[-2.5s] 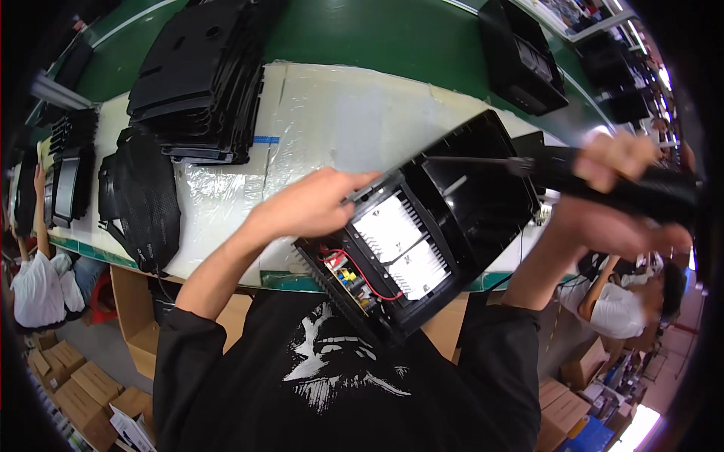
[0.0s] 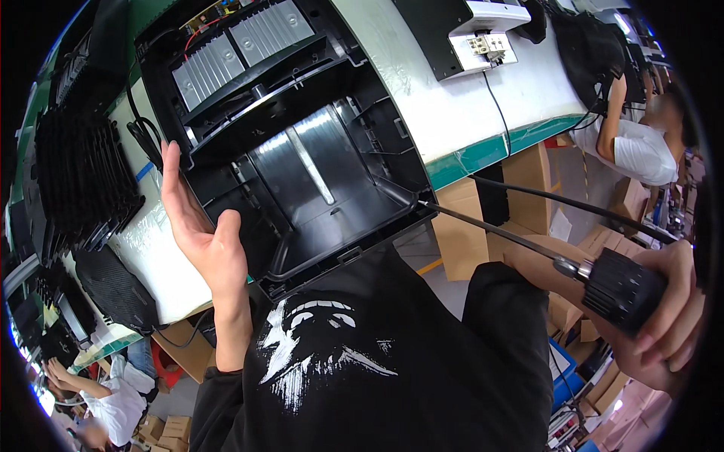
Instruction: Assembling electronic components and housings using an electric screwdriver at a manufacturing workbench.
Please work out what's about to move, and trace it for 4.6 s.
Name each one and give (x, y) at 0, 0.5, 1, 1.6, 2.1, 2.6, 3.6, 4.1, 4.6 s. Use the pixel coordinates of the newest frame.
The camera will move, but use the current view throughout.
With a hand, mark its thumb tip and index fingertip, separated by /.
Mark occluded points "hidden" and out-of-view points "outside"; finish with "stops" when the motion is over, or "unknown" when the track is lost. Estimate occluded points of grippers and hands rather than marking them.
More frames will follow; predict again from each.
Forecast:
black housing with heat sinks: (283, 141) (279, 143) (276, 144) (265, 136) (264, 126) (264, 116) (263, 118) (258, 124) (261, 128)
black electric screwdriver: (628, 294) (567, 257) (533, 270) (576, 259) (659, 159) (645, 143) (636, 65) (657, 247) (519, 374)

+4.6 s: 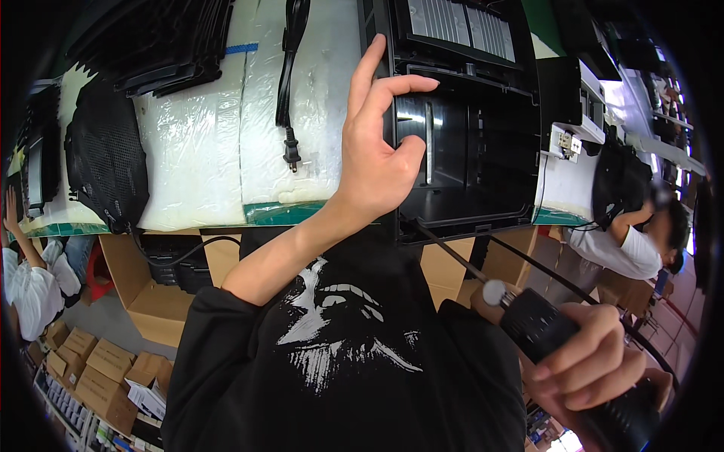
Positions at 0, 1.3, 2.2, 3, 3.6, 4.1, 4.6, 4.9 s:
black housing with heat sinks: (456, 104) (463, 103) (463, 89) (453, 86) (590, 30) hidden hidden hidden
black electric screwdriver: (571, 356) (507, 328) (623, 237) (569, 175) stops
left hand: (408, 137)/(438, 94) (409, 142)/(440, 114) (356, 108)/(360, 70) (388, 121)/(357, 40) (504, 38)/(528, 50) outside/(532, 5) (349, 65)/(365, 59) (353, 63)/(369, 59)
right hand: outside/(615, 400) (455, 351)/(478, 350) (644, 229)/(639, 220) (517, 238)/(504, 190) unknown

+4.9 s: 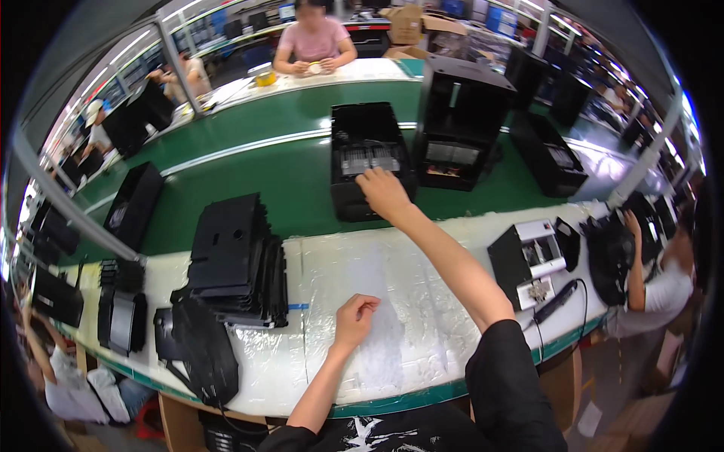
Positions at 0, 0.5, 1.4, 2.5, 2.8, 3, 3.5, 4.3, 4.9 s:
black housing with heat sinks: (370, 158) (374, 159) (393, 281) (406, 309) (401, 312) stops
bundled black power cord: (345, 140) (345, 140) (337, 288) (452, 289) (580, 313) (577, 356) (574, 375) (486, 345) (475, 328)
left hand: (367, 307)/(376, 302) (361, 303)/(370, 297) (334, 283)/(334, 267) (338, 288)/(339, 274) (334, 292)/(333, 278) (325, 297)/(325, 280) (440, 368)/(464, 351) (452, 378)/(462, 364) (448, 386)/(443, 375)
right hand: (370, 195)/(362, 181) (376, 196)/(367, 178) (410, 374)/(412, 364) (467, 298)/(452, 232) (584, 343)/(584, 268) (586, 379)/(597, 312) (573, 406)/(596, 373) (506, 390)/(497, 388) (466, 382)/(480, 382)

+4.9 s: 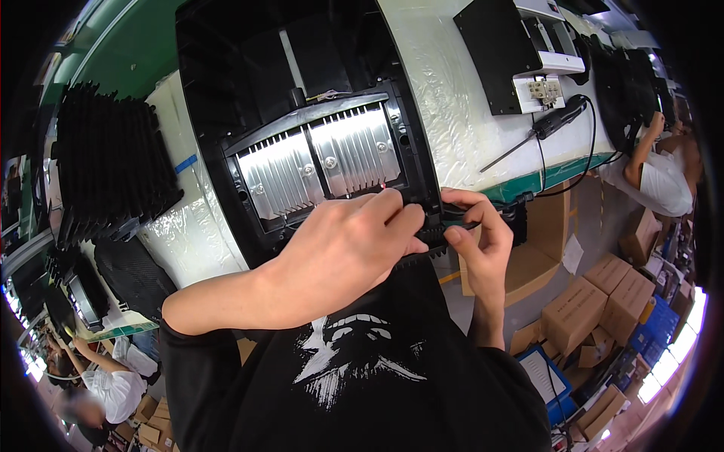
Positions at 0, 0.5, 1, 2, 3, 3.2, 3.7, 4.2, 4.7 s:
black housing with heat sinks: (308, 124) (308, 124) (308, 124) (300, 115) (265, 129) (265, 129) (265, 129) (313, 118) (311, 113)
black plastic divider panel: (60, 169) (60, 169) (60, 169) (60, 169) (30, 154) hidden hidden outside (264, 63)
left hand: (415, 247)/(404, 229) (413, 242)/(414, 226) (410, 239)/(411, 230) (65, 165)/(38, 144) unknown
right hand: (446, 229)/(468, 228) (453, 222)/(476, 221) (449, 216)/(461, 215) (459, 201)/(446, 204) (518, 183)/(492, 179) (477, 278)/(470, 182) (491, 13)/outside (391, 5)/outside (376, 33)/(340, 5)

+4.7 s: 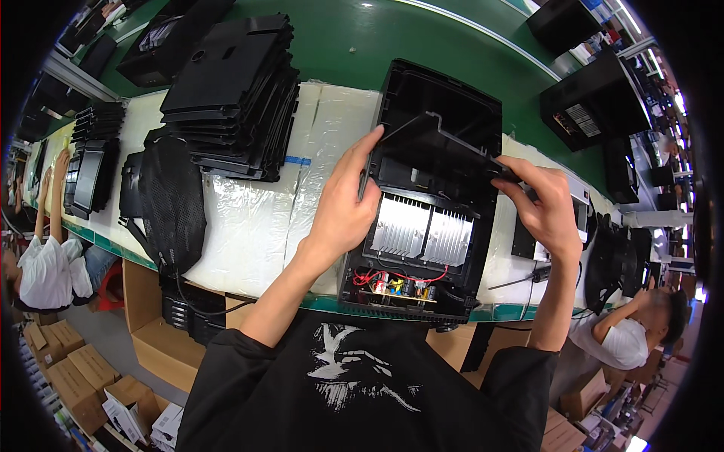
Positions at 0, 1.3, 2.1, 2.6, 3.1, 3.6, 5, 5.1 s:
black electric screwdriver: (541, 273) (541, 273) (541, 273) (541, 273) (565, 275) (628, 320) (612, 357) (596, 410)
black plastic divider panel: (441, 156) (426, 172) (422, 179) (440, 179) stops
left hand: (371, 181)/(375, 133) (365, 182)/(370, 127) (368, 183)/(373, 133) (367, 183)/(371, 136) (360, 214)/(359, 163) (344, 251)/(341, 183) (359, 247)/(359, 183) (361, 248)/(360, 183)
right hand: (504, 185)/(501, 162) (458, 184)/(461, 173) (453, 192)/(448, 181) (581, 260)/(582, 268) (557, 277)/(553, 279) (639, 367)/(633, 331) unknown

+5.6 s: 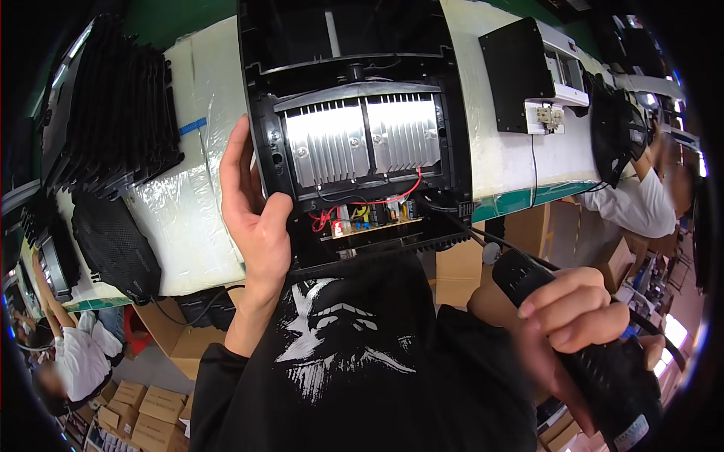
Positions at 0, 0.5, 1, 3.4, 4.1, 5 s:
black electric screwdriver: (566, 328) (546, 299) (543, 296) (594, 407) (426, 372) (372, 360)
black housing with heat sinks: (356, 107) (351, 119) (358, 122) (360, 105) (349, 108) (338, 104)
left hand: (281, 195)/(246, 118) (281, 196)/(244, 121) (282, 193)/(244, 121) (313, 187)/(278, 114) (317, 186)/(281, 112) (321, 184)/(283, 118)
right hand: (560, 410)/(617, 349) (553, 412)/(550, 315) (553, 422)/(578, 300) unknown

